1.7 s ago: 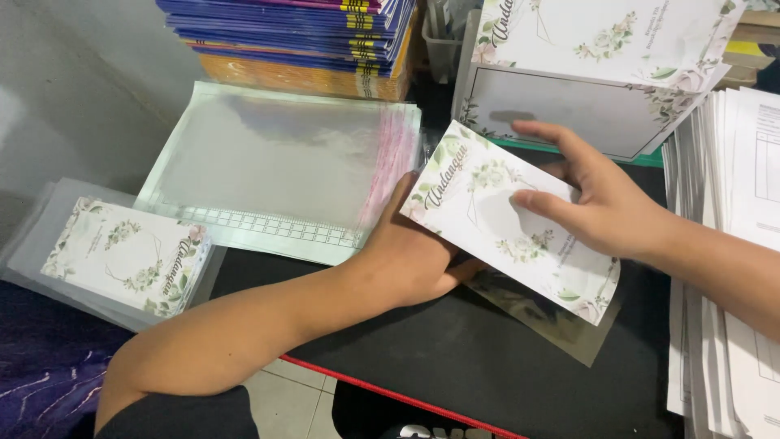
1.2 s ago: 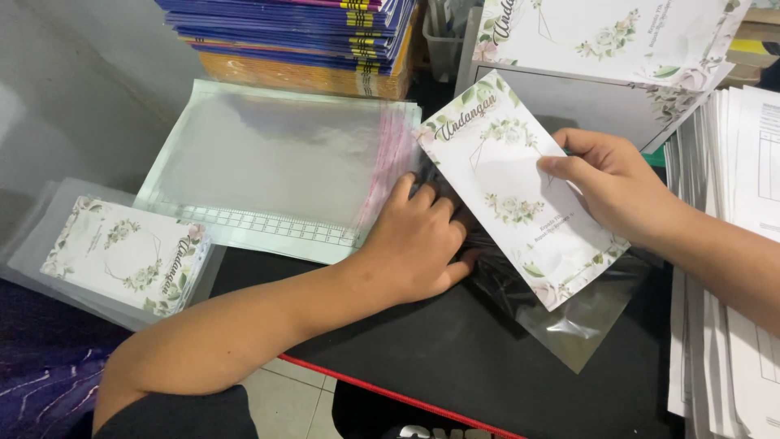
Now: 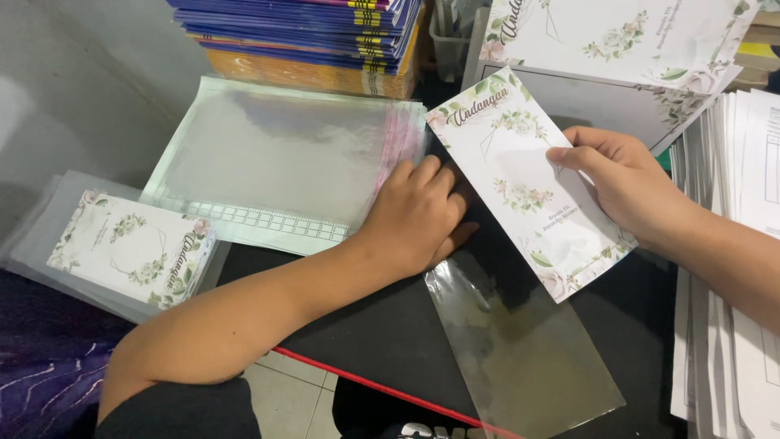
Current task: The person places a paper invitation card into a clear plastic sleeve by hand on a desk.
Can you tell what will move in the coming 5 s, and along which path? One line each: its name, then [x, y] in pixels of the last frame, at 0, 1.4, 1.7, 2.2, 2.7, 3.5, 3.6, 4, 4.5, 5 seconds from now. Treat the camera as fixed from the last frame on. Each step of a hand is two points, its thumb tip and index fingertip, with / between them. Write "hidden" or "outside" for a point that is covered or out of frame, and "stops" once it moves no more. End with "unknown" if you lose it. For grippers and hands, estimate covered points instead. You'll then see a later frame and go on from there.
white floral invitation card: [530, 183] [651, 72] [643, 75] [617, 84] [658, 54] [595, 100] [582, 118] [556, 137] [553, 127] [601, 79]
clear plastic sleeve: [506, 311] [466, 253] [466, 265] [463, 290] [442, 288] [438, 290] [432, 295] [414, 294] [436, 289] [485, 281]
left hand: [473, 229]/[449, 213] [401, 175]/[441, 182] [424, 187]/[455, 187] [475, 191]/[464, 189] [473, 213]/[467, 209] [475, 217]/[473, 214] [472, 214]/[471, 214] [473, 218]/[465, 219] [484, 190]/[480, 186] [490, 182]/[458, 87]
right hand: [553, 151]/[544, 166] [610, 109]/[602, 146] [597, 124]/[590, 180] [574, 141]/[591, 210] [619, 105]/[607, 169] [573, 139]/[544, 199] [580, 139]/[559, 200] [559, 157]/[561, 215] [544, 165]/[515, 191] [576, 136]/[543, 156]

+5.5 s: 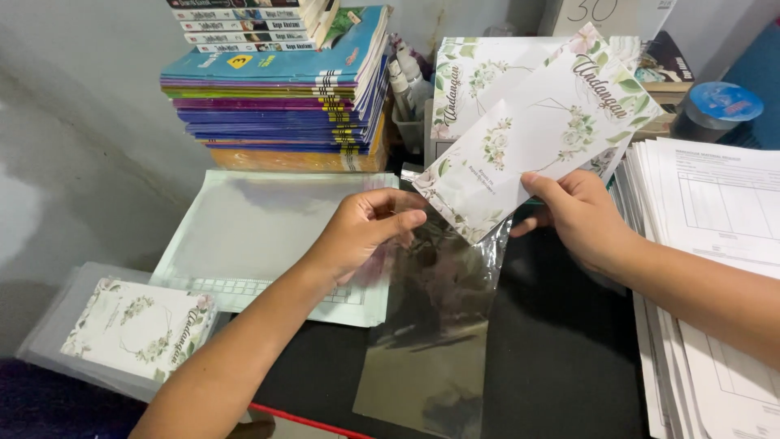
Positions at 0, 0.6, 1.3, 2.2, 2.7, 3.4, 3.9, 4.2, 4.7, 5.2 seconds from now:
white floral invitation card: [536, 137] [532, 146] [480, 207] [475, 208] [469, 229] [386, 339] [446, 325] [442, 328] [440, 315] [477, 300]
clear plastic sleeve: [436, 311] [416, 300] [409, 308] [397, 318] [397, 310] [394, 325] [444, 308] [442, 310] [441, 298] [472, 283]
left hand: [423, 216]/[421, 201] [418, 216]/[428, 212] [434, 239]/[433, 248] [429, 251]/[441, 240] [424, 242]/[436, 231] [429, 241]/[441, 233] [435, 241]/[444, 217] [432, 235]/[450, 234] [430, 223]/[446, 217] [430, 231]/[445, 212]
right hand: [524, 176]/[506, 187] [523, 187]/[515, 214] [529, 168]/[535, 132] [524, 175]/[537, 141] [515, 183]/[525, 156] [477, 281]/[446, 256] [491, 218]/[489, 222] [489, 223]/[484, 201] [484, 233]/[478, 170] [486, 224]/[473, 198]

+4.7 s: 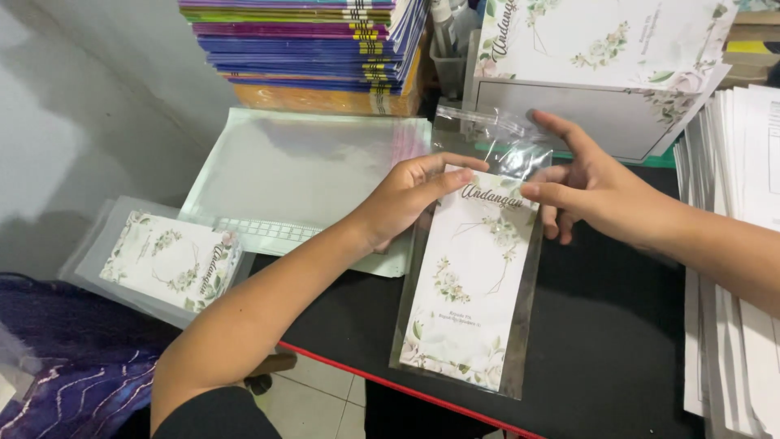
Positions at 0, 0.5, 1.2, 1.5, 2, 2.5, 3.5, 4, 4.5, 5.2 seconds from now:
white floral invitation card: [470, 274] [511, 261] [521, 261] [520, 262] [520, 265] [514, 245] [510, 269] [505, 266] [513, 248] [513, 265]
clear plastic sleeve: [473, 256] [507, 243] [520, 246] [517, 247] [517, 248] [513, 228] [509, 249] [505, 251] [513, 248] [513, 265]
left hand: [469, 175]/[486, 170] [468, 184]/[485, 165] [470, 184]/[488, 167] [469, 184]/[486, 165] [469, 182]/[484, 168] [465, 177]/[473, 155] [473, 197]/[482, 166] [460, 177]/[470, 165] [447, 164]/[470, 152] [461, 184]/[475, 178]
right hand: [527, 190]/[526, 118] [530, 180]/[517, 151] [535, 174]/[515, 161] [534, 169]/[515, 165] [540, 164]/[519, 163] [545, 152]/[525, 150] [530, 178]/[509, 163] [539, 177]/[513, 162] [544, 162]/[524, 157] [550, 151]/[555, 204]

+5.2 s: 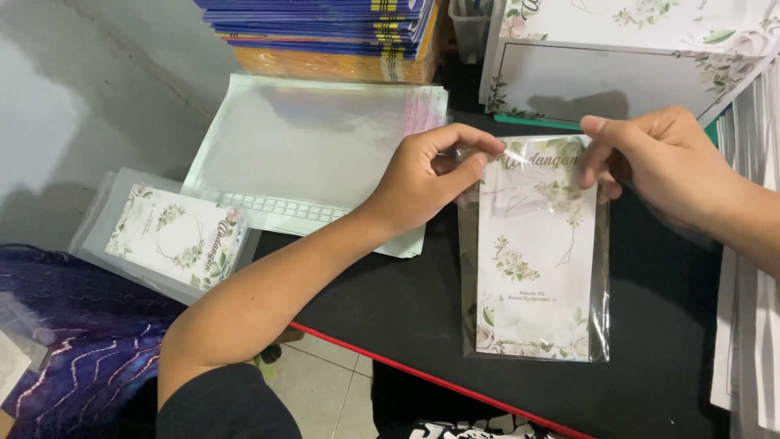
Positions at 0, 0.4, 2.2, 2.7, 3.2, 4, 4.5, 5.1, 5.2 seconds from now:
white floral invitation card: [536, 246] [539, 239] [464, 117] [461, 119] [454, 113] [327, 138] [113, 232] [153, 240] [155, 240]
clear plastic sleeve: [536, 246] [538, 239] [464, 119] [461, 121] [454, 115] [327, 141] [113, 232] [153, 240] [155, 240]
left hand: [483, 158]/[500, 151] [497, 167]/[504, 155] [408, 65]/[416, 77] [407, 71]/[402, 100] [405, 61]/[395, 93] [161, 95]/[169, 133] [15, 244]/[32, 246] [77, 247]/[87, 282] [81, 247]/[92, 283]

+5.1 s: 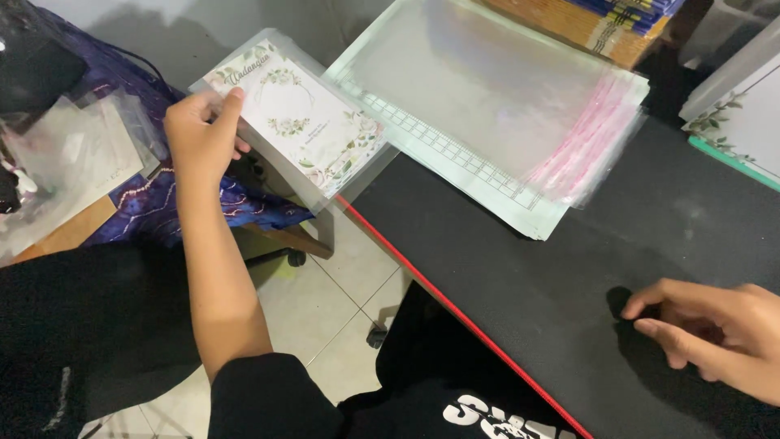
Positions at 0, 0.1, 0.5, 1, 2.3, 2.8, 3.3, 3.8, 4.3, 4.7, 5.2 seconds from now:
left hand: [237, 91]/[234, 127] [240, 93]/[236, 130] [220, 88]/[199, 131] [355, 204]/[370, 97] [486, 228]/[523, 150] outside/[623, 418] outside/[644, 421] outside/[652, 424] outside/[650, 422] outside/[654, 423] outside/[653, 423]
right hand: [640, 320]/[628, 324] [641, 321]/[627, 323] [640, 319]/[629, 322] [647, 324]/[632, 326] [642, 324]/[629, 323] [647, 326]/[633, 325] [652, 314]/[641, 322] [655, 314]/[635, 321] [652, 313]/[634, 319] [655, 313]/[635, 320] [659, 314]/[639, 321]

